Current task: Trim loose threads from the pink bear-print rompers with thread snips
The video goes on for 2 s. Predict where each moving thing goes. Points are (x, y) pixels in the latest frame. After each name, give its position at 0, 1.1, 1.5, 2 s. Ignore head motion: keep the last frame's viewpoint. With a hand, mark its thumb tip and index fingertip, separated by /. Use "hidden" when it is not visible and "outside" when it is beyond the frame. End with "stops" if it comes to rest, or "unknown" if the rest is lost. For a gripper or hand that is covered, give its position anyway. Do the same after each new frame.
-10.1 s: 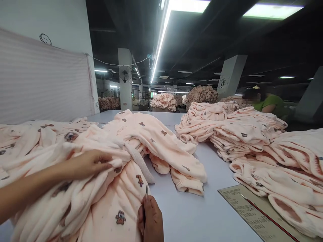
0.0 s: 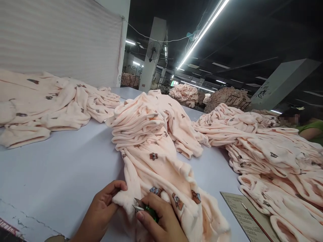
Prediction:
green thread snips: (145, 209) (145, 209) (146, 204) (146, 201)
left hand: (127, 195)/(124, 190) (129, 196)/(128, 194) (131, 197)/(129, 191) (128, 185)/(134, 193)
right hand: (138, 214)/(137, 208) (136, 209)/(137, 217) (136, 210)/(137, 208) (142, 202)/(141, 200)

